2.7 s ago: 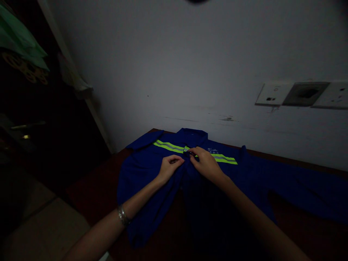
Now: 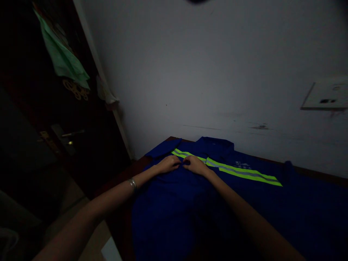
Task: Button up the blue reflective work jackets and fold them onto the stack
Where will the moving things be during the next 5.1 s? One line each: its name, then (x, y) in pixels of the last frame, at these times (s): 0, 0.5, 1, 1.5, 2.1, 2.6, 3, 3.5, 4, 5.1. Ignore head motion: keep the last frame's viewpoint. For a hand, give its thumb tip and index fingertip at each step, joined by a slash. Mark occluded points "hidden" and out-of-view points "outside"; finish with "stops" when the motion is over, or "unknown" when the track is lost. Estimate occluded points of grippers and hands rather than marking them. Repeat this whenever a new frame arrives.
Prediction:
left hand: (179, 166)/(182, 166) (180, 162)/(182, 161) (183, 159)/(185, 158) (182, 160)/(183, 160) (182, 158)/(184, 158) (181, 156)/(182, 155) (182, 156)/(183, 156) (181, 154)/(182, 154) (182, 154)/(184, 155) (183, 156)/(184, 157)
right hand: (184, 166)/(182, 163) (186, 161)/(184, 160) (187, 159)/(184, 159) (186, 160)/(185, 159) (186, 159)/(183, 158) (186, 156)/(183, 156) (185, 157)/(183, 157) (185, 154)/(184, 153) stops

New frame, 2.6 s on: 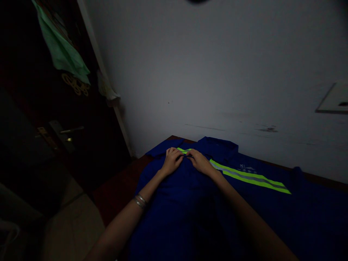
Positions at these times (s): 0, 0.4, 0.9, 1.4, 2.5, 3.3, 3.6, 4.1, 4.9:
left hand: (183, 157)/(185, 156) (184, 157)/(185, 157) (184, 155)/(184, 155) (184, 155)/(186, 156) (186, 158)/(186, 158) (186, 159)/(188, 158) (182, 159)/(183, 158) (177, 154)/(178, 158) (246, 182)/(247, 183)
right hand: (188, 158)/(186, 157) (188, 158)/(185, 158) (188, 155)/(186, 153) (188, 155)/(186, 153) (187, 155)/(188, 154) (186, 154)/(187, 156) (192, 149)/(191, 149) (232, 165)/(226, 162) (259, 192)/(250, 190)

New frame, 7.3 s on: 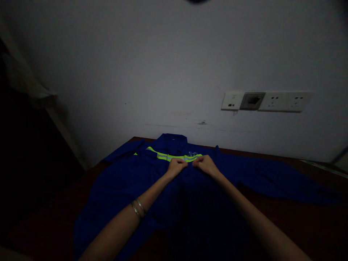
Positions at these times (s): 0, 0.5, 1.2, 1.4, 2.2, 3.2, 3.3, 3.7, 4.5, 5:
left hand: (187, 165)/(188, 165) (188, 164)/(189, 164) (186, 160)/(186, 160) (186, 159)/(186, 160) (187, 161)/(190, 161) (187, 160)/(189, 159) (187, 160)/(189, 159) (178, 157)/(180, 155) (178, 161)/(181, 162) (177, 169)/(182, 166)
right hand: (195, 165)/(192, 165) (195, 162)/(191, 163) (189, 165)/(186, 159) (190, 165)/(185, 159) (191, 160)/(188, 160) (190, 160)/(189, 158) (191, 159)/(190, 157) (194, 161)/(191, 157) (293, 198)/(286, 190) (298, 177)/(288, 173)

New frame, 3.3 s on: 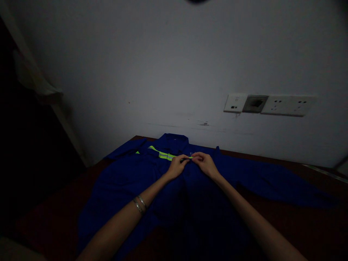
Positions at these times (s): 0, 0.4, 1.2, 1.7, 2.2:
left hand: (188, 160)/(191, 159) (180, 157)/(182, 155) (179, 161)/(183, 162) (179, 169)/(184, 166) (145, 158)/(151, 157)
right hand: (193, 160)/(191, 157) (196, 161)/(193, 158) (294, 202)/(287, 193) (300, 181)/(289, 176) unknown

